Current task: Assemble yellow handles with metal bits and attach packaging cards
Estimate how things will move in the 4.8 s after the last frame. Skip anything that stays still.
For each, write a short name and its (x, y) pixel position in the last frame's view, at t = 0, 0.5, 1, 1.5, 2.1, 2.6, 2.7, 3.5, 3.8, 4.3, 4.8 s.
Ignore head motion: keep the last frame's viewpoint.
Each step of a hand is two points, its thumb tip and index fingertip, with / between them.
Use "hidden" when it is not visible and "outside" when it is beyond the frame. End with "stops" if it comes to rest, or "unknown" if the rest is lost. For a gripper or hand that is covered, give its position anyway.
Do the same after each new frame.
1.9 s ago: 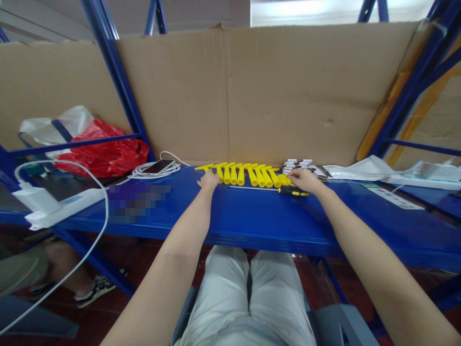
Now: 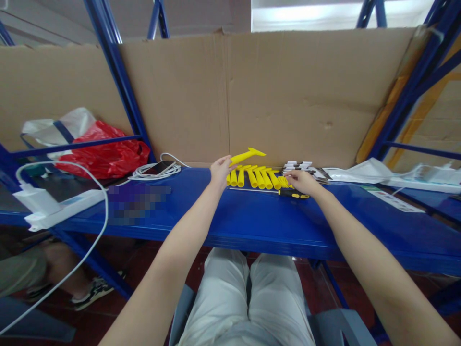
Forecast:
yellow T-shaped scraper handle: (244, 157) (267, 174) (271, 171) (265, 177) (261, 182) stops
metal scraper blade: hidden hidden hidden hidden hidden hidden hidden hidden (312, 174) (266, 175) (271, 176)
left hand: (231, 160)/(232, 156) (254, 174)/(256, 169) (256, 172)/(256, 168) (258, 185)/(259, 173) (256, 187)/(266, 173) (253, 187)/(263, 179) (253, 188)/(263, 179) (255, 189)/(266, 181) (255, 188)/(266, 181) (254, 187)/(267, 179) (254, 185)/(266, 177)
right hand: (286, 177)/(281, 176) (283, 176)/(281, 170) (286, 174)/(288, 164) (283, 173)/(280, 168) (268, 182)/(263, 178) (292, 169)/(290, 169) (302, 170)/(299, 172) (306, 178)/(316, 181) (311, 174)/(311, 175) (274, 175)/(275, 179) (272, 181)/(274, 186)

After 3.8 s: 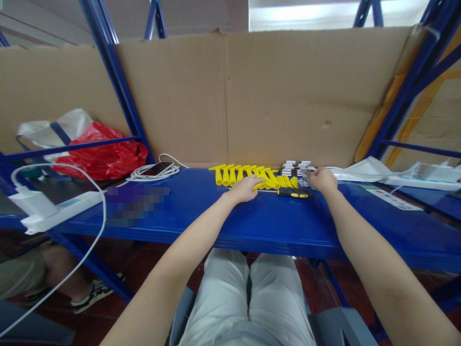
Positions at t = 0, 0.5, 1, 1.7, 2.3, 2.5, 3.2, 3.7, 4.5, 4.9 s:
yellow T-shaped scraper handle: (259, 185) (259, 185) (259, 184) (260, 185) (260, 186) (260, 186) (269, 188) (261, 187) stops
metal scraper blade: (311, 173) (266, 175) (270, 176) (272, 176) (272, 177) (272, 177) (281, 188) (272, 180) stops
left hand: (254, 188)/(265, 181) (254, 187)/(267, 179) (253, 185)/(266, 177) (255, 184)/(270, 176) (255, 185)/(270, 179) (255, 185)/(271, 179) (260, 191)/(279, 184) (256, 187)/(270, 179) stops
right hand: (311, 173)/(310, 175) (274, 175)/(275, 179) (271, 181)/(274, 185) (268, 179)/(273, 184) (268, 182)/(273, 185) (268, 182)/(274, 186) (270, 174)/(278, 179) (293, 171)/(291, 175) (295, 183)/(294, 178) (295, 186)/(299, 181)

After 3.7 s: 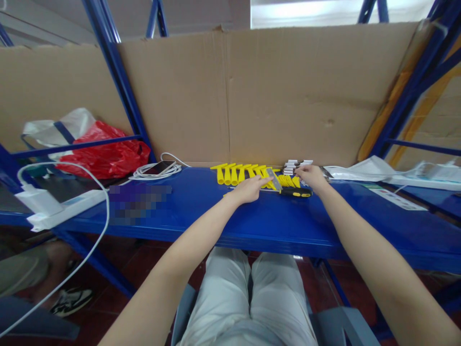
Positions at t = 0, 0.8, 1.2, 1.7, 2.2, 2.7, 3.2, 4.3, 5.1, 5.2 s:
small yellow clamp plate: hidden hidden hidden (300, 176) (303, 170) (294, 170) (295, 163) (280, 172) (274, 177) (274, 178)
left hand: (258, 186)/(272, 178) (255, 186)/(269, 175) (256, 185)/(270, 175) (256, 185)/(271, 175) (257, 185)/(271, 175) (257, 185)/(271, 175) (257, 185)/(272, 176) (257, 186)/(270, 171) (259, 188)/(267, 165) (259, 188)/(267, 165)
right hand: (295, 170)/(293, 174) (297, 182)/(296, 177) (297, 185)/(301, 180) (307, 172)/(308, 176) (307, 158)/(306, 162) (295, 169)/(298, 166) (291, 164)/(294, 163) (275, 169)/(286, 171) (269, 176)/(280, 176) (268, 177)/(281, 177)

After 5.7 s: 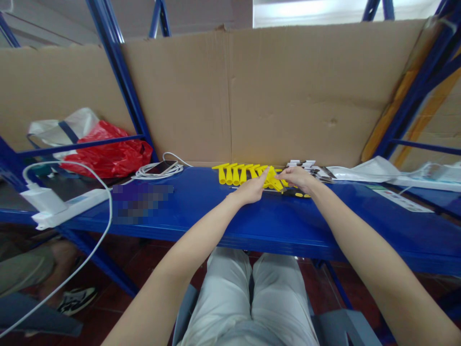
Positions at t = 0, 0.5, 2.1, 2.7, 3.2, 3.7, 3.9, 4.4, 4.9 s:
small yellow clamp plate: (275, 178) (276, 182) (274, 182) (275, 182) (275, 183) (279, 187) stops
left hand: (260, 188)/(269, 166) (261, 188)/(273, 174) (259, 189)/(269, 181) (259, 190)/(270, 181) (260, 190)/(271, 184) (262, 191)/(274, 186) stops
right hand: (268, 176)/(281, 178) (268, 179)/(281, 173) (312, 187)/(307, 187) (309, 187)/(306, 189) (307, 183)/(305, 185) (279, 176)/(279, 177) (277, 178)/(277, 179) (277, 180)/(276, 182) (275, 178)/(276, 174)

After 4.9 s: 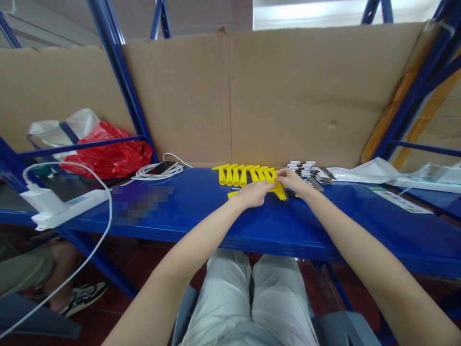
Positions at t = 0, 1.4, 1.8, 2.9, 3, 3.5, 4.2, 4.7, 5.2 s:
yellow T-shaped scraper handle: (269, 189) (263, 185) (263, 184) (253, 176) (253, 176) (249, 186) (251, 190) stops
small yellow clamp plate: (279, 188) (273, 182) (272, 181) (263, 166) (263, 167) (261, 163) (262, 167) stops
left hand: (264, 191)/(275, 187) (258, 188)/(268, 174) (256, 188)/(267, 174) (257, 177)/(264, 162) (258, 177)/(262, 161) (264, 179)/(265, 172) (269, 185)/(261, 180) (274, 186)/(263, 182) (273, 187)/(265, 183)
right hand: (275, 179)/(276, 175) (266, 184)/(270, 182) (263, 183)/(269, 183) (312, 187)/(313, 189) (310, 187)/(312, 189) (311, 187)/(308, 189) (310, 185)/(308, 188) (280, 175)/(281, 176) (269, 176)/(274, 176)

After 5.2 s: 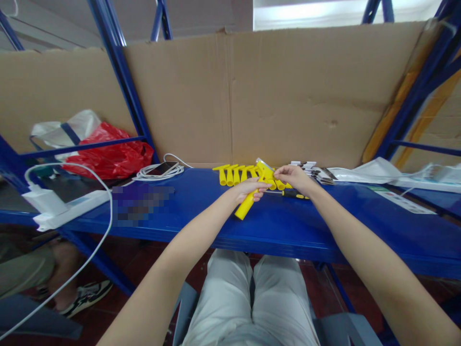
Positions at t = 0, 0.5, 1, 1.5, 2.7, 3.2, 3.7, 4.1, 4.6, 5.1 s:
metal scraper blade: (265, 165) (264, 166) (264, 167) (264, 166) (265, 166) (266, 164) (267, 163) (267, 163) (263, 160) (256, 159)
small yellow clamp plate: (264, 170) (265, 172) (265, 172) (265, 171) (264, 170) (264, 169) (266, 168) (266, 168) (262, 165) (255, 165)
left hand: (274, 187)/(266, 183) (273, 188)/(266, 185) (271, 187)/(266, 185) (270, 187)/(266, 183) (274, 187)/(266, 184) (274, 187)/(266, 182) (274, 185)/(266, 181) (272, 184)/(268, 180) (273, 181)/(262, 177) (268, 177)/(258, 175)
right hand: (270, 176)/(275, 177) (272, 178)/(273, 178) (274, 179)/(273, 179) (272, 179)/(272, 179) (266, 177)/(276, 177) (271, 176)/(277, 169) (272, 174)/(275, 165) (272, 174)/(274, 166) (275, 171)/(276, 168) (295, 200)/(296, 194)

